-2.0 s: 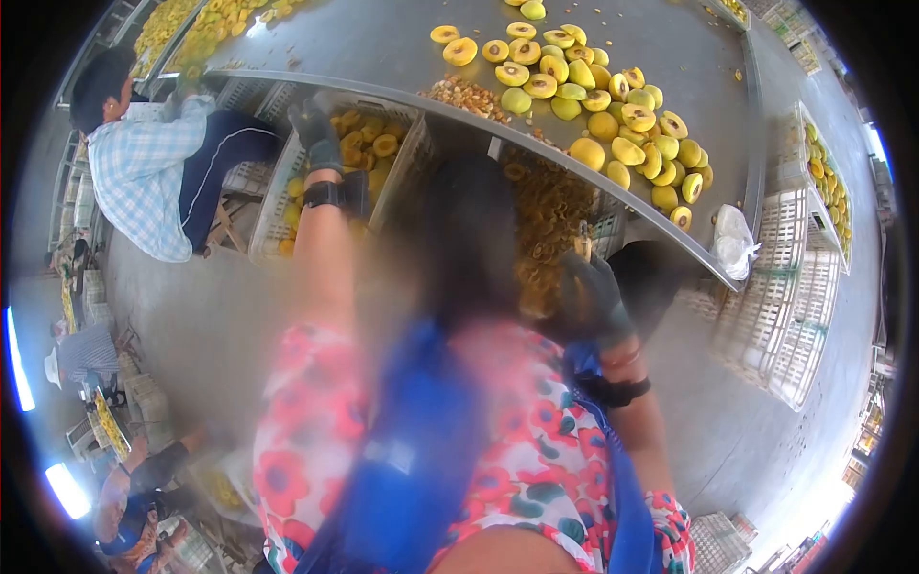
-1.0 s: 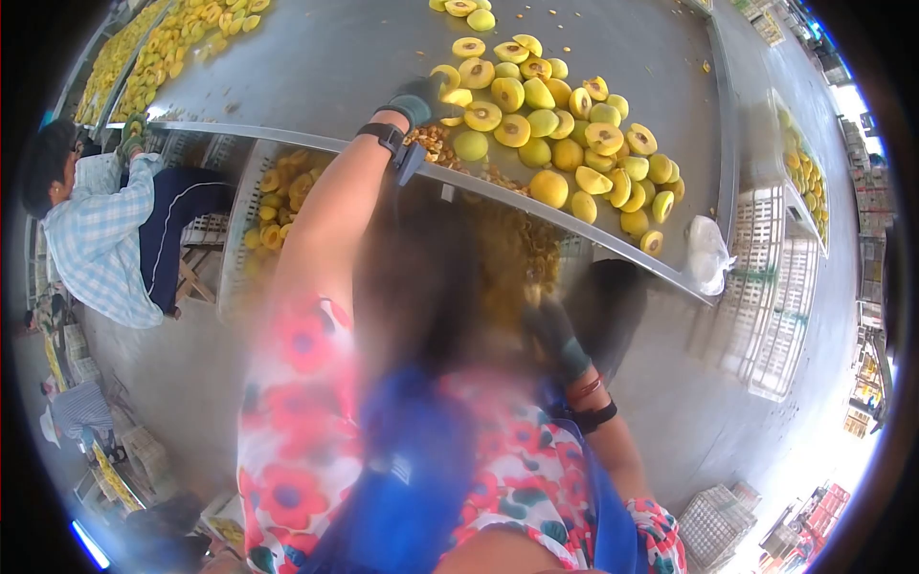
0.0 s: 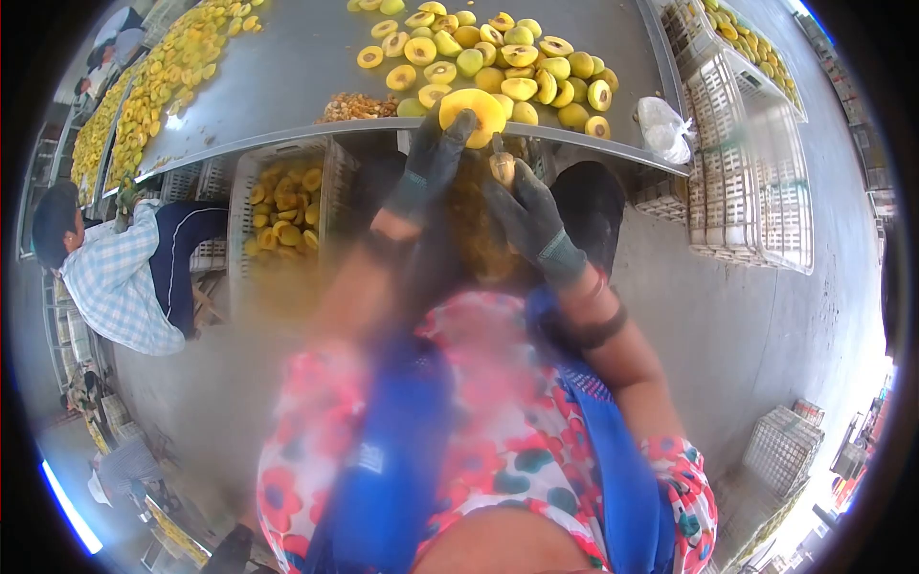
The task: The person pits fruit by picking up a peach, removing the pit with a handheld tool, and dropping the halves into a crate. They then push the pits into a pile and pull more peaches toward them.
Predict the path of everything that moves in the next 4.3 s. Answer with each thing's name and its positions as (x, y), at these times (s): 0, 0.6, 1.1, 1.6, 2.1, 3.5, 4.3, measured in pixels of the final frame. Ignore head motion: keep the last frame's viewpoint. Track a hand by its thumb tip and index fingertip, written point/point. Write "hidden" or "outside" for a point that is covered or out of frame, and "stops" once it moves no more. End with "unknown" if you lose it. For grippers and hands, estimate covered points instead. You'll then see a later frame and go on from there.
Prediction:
wooden-handled pitting tool: (501, 165) (504, 182) (493, 204) (496, 195) (505, 214) (491, 180) hidden
yellow peach half: (471, 116) (490, 148) (487, 148) (459, 149) hidden hidden hidden
yellow peach half: (435, 95) (435, 95) (435, 95) (435, 95) (435, 95) (477, 151) (502, 167)
left hand: (469, 117)/(473, 107) (488, 148)/(482, 131) (463, 131)/(486, 132) (455, 137)/(455, 121) (263, 231)/(251, 239) (456, 147)/(462, 134) (464, 172)/(467, 150)
right hand: (487, 187)/(491, 181) (489, 199)/(479, 200) (488, 220)/(481, 229) (499, 214)/(512, 204) (503, 228)/(516, 220) (484, 199)/(490, 181) (480, 232)/(473, 236)

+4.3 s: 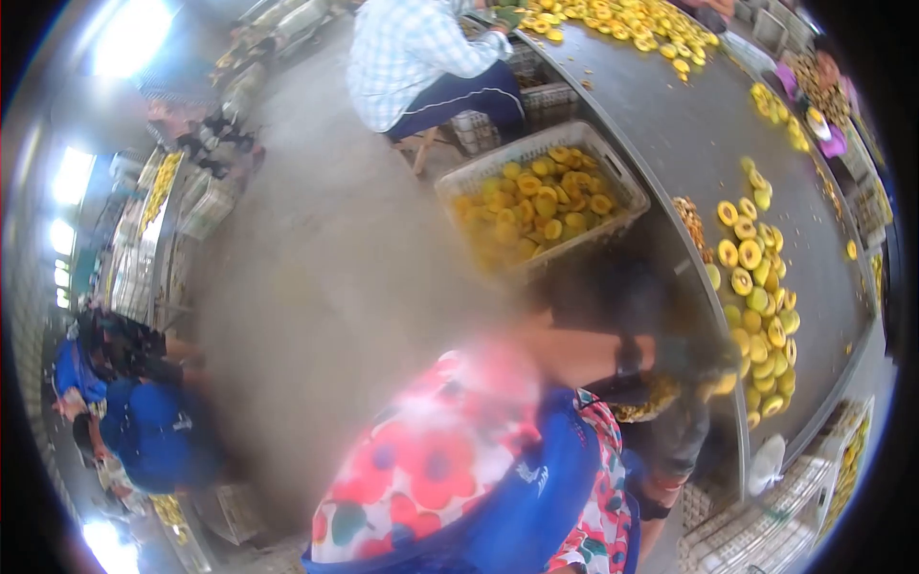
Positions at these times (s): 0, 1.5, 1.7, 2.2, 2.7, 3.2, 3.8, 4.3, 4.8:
wooden-handled pitting tool: hidden (700, 402) (700, 403) (711, 393) (726, 386) (707, 391) (700, 389) (694, 387) (695, 395)
greenish peach half: (712, 276) hidden hidden (732, 277) (723, 363) (723, 370) (712, 383) (707, 309) hidden
left hand: (722, 367)/(736, 361) (720, 283)/(719, 268) (721, 288)/(721, 274) (732, 289)/(732, 268) (728, 360)/(737, 356) (734, 353)/(735, 364) (714, 376)/(719, 378) (711, 294)/(714, 295) (542, 194)/(534, 189)
right hand: (694, 403)/(688, 399) (690, 400)/(697, 406) (687, 401)/(696, 406) (702, 391)/(708, 397) (716, 380)/(729, 377) (692, 392)/(700, 390) (679, 392)/(674, 398) (683, 399)/(676, 392) (678, 395)/(688, 386)

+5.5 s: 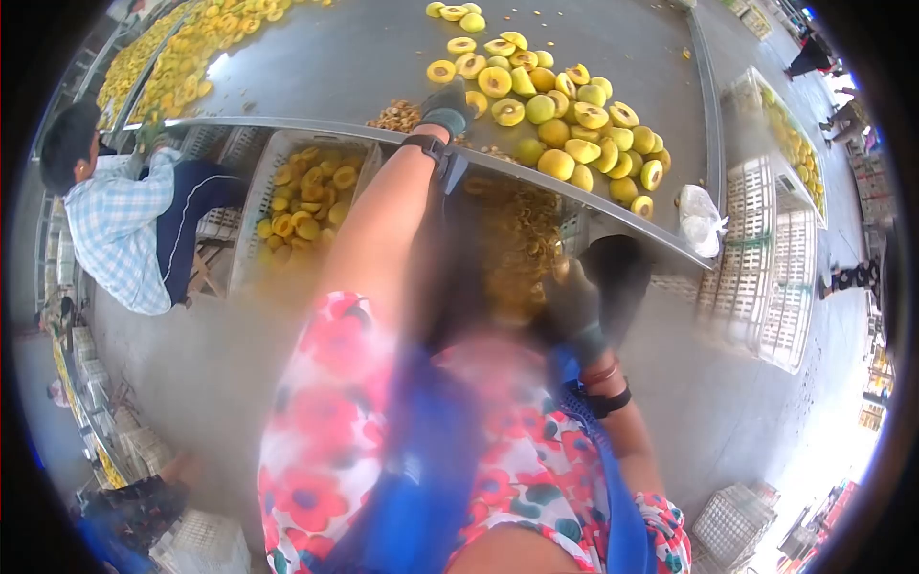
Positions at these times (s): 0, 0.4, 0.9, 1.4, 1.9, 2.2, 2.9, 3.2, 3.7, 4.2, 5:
wooden-handled pitting tool: (560, 267) (565, 250) (583, 256) (584, 264) (580, 270) (566, 282) (548, 265) (551, 267) (557, 270) (577, 266) (571, 270)
yellow peach half: (474, 103) (500, 120) (557, 204) (576, 224) (573, 225) (564, 232) hidden hidden hidden hidden hidden
yellow peach half: (507, 112) (507, 112) (507, 112) (507, 112) (507, 112) (507, 112) (507, 112) (514, 125) (529, 158) (551, 212) (577, 243)
left hand: (474, 104)/(459, 88) (508, 127)/(498, 106) (564, 202)/(572, 186) (583, 230)/(587, 205) (578, 231)/(584, 206) (564, 222)/(580, 219) (416, 117)/(388, 105) (513, 119)/(494, 103) (523, 134)/(521, 125) (528, 206)/(537, 188) (573, 243)/(576, 215)
right hand: (547, 276)/(557, 266) (549, 267)/(561, 262) (565, 269)/(574, 258) (567, 274)/(565, 269) (570, 280)/(560, 282) (559, 301)/(549, 306) (535, 282)/(536, 271) (554, 283)/(551, 282) (542, 286)/(545, 275) (556, 285)/(573, 270) (553, 275)/(552, 259)

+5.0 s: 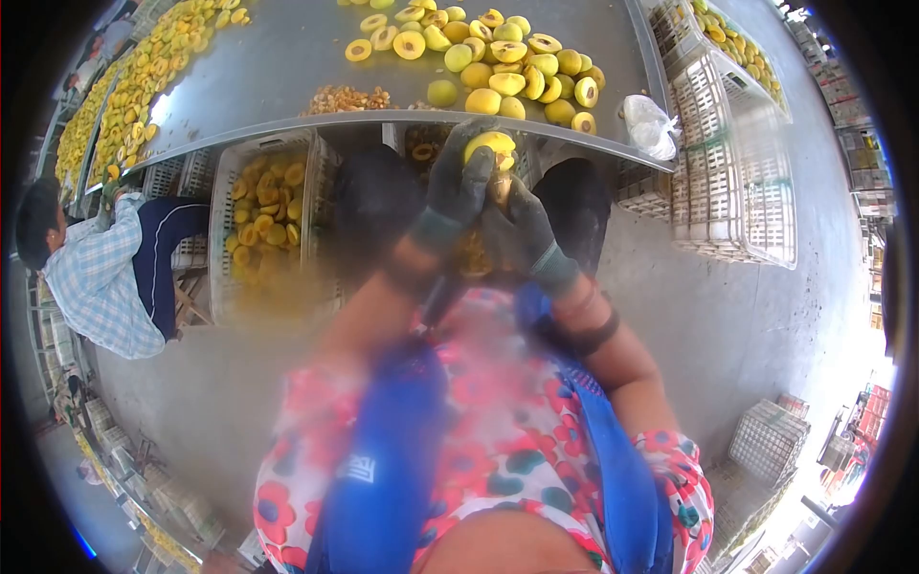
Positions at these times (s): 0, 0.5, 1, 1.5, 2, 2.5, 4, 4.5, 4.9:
wooden-handled pitting tool: (500, 185) (492, 206) (481, 199) (483, 187) (489, 181) (509, 175) (489, 194) (479, 198) (479, 205)
yellow peach half: (490, 151) (487, 169) (482, 156) (266, 171) hidden hidden hidden hidden hidden
greenish peach half: (442, 93) (442, 93) (442, 93) (442, 93) (442, 93) (453, 87) (480, 156) (412, 140) (241, 178)
left hand: (485, 152)/(487, 128) (480, 165)/(492, 144) (452, 140)/(476, 136) (263, 165)/(248, 171) (428, 87)/(416, 70) (455, 92)/(459, 87) (481, 148)/(491, 143) (384, 135)/(419, 135) (248, 167)/(240, 178)
right hand: (483, 194)/(476, 179) (487, 222)/(479, 228) (471, 214)/(467, 223) (475, 207)/(472, 210) (477, 198)/(481, 200) (496, 187)/(498, 193) (477, 212)/(474, 214) (472, 218)/(467, 220) (471, 223)/(473, 224)

